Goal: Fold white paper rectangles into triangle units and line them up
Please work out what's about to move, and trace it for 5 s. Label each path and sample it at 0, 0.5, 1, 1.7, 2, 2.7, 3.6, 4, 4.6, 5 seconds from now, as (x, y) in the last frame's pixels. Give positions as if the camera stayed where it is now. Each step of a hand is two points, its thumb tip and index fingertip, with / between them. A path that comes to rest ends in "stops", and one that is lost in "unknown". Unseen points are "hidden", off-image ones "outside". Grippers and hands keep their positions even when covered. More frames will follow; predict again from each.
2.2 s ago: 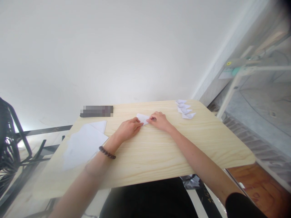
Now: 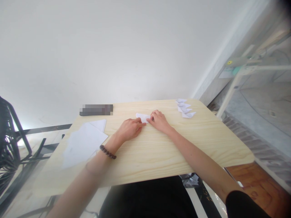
right hand: (148, 119)/(151, 120) (148, 120)/(151, 118) (153, 120)/(153, 115) (149, 122)/(150, 119) (146, 124)/(150, 119) (146, 124)/(150, 119) (146, 124)/(149, 118) (155, 120)/(150, 116) (150, 121)/(148, 115) (154, 118)/(149, 115)

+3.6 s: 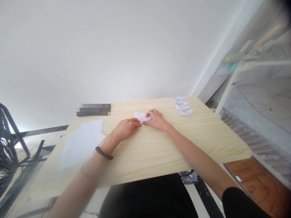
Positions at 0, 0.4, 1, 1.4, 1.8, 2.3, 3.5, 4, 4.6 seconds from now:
right hand: (144, 123)/(147, 117) (153, 119)/(148, 115) (148, 120)/(146, 114) (152, 117)/(147, 114) (152, 118)/(147, 112) (147, 120)/(146, 113) (146, 121)/(146, 114) (155, 116)/(146, 113) (149, 119)/(146, 113)

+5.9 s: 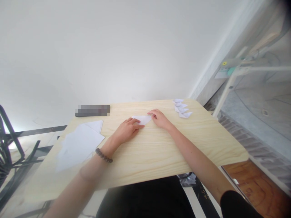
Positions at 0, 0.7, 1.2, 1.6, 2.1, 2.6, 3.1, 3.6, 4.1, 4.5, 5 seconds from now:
left hand: (139, 129)/(145, 127) (139, 127)/(139, 117) (138, 126)/(139, 117) (137, 126)/(140, 121) (138, 126)/(140, 122) (139, 126)/(141, 123) (137, 125)/(138, 124) (135, 125)/(137, 121) (136, 124)/(135, 115) (137, 121)/(133, 111) (139, 123)/(136, 120)
right hand: (152, 116)/(147, 114) (144, 124)/(142, 117) (145, 124)/(142, 118) (145, 124)/(142, 121) (145, 122)/(143, 124) (146, 123)/(141, 123) (148, 124)/(145, 124) (147, 124)/(145, 122) (146, 124)/(145, 122) (145, 122)/(144, 112) (144, 122)/(145, 121)

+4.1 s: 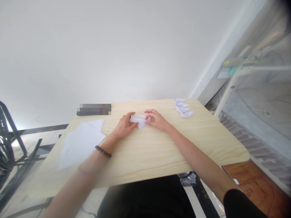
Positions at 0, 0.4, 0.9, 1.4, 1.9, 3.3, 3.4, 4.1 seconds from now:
left hand: (137, 123)/(135, 114) (138, 120)/(134, 110) (140, 122)/(137, 120) (141, 122)/(140, 121) (141, 123)/(140, 123) (138, 122)/(141, 125) (138, 121)/(141, 124) (137, 119)/(136, 118)
right hand: (146, 123)/(146, 121) (146, 121)/(145, 112) (145, 121)/(145, 120) (144, 121)/(144, 122) (143, 123)/(144, 124) (148, 114)/(148, 117) (148, 115)/(148, 117) (146, 122)/(145, 127)

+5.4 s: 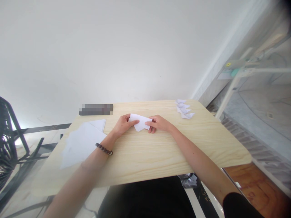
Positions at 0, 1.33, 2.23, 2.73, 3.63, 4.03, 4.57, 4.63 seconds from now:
right hand: (146, 124)/(146, 127) (148, 125)/(147, 128) (145, 124)/(145, 126) (148, 118)/(148, 121) (149, 124)/(147, 121) (148, 121)/(147, 122) stops

